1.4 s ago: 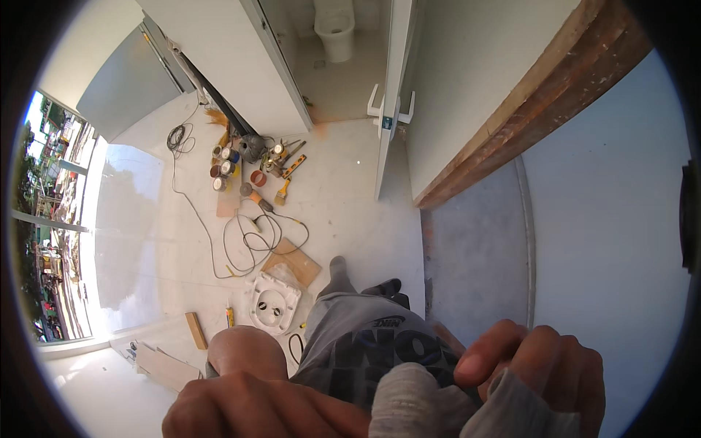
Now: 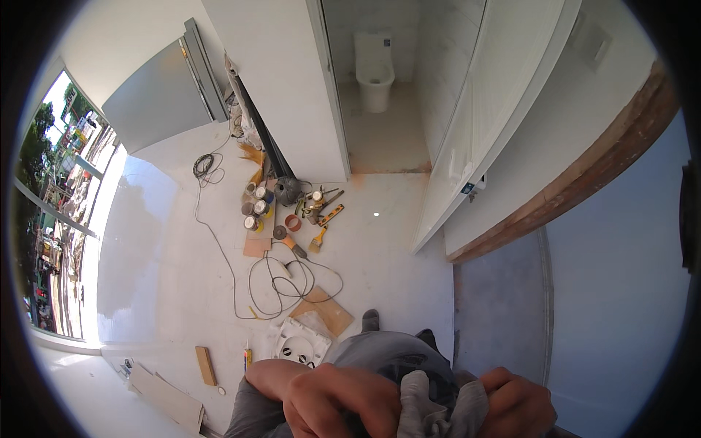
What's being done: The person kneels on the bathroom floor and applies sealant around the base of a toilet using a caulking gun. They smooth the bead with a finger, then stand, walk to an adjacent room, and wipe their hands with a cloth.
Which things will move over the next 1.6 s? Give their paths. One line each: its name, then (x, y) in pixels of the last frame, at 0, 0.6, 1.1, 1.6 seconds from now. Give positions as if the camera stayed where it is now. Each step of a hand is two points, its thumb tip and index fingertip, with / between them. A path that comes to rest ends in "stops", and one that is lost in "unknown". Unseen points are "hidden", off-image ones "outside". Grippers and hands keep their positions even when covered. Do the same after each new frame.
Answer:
gray cloth: (440, 408) (411, 399) (427, 388) (446, 398)
right hand: outside outside outside/(478, 436) outside

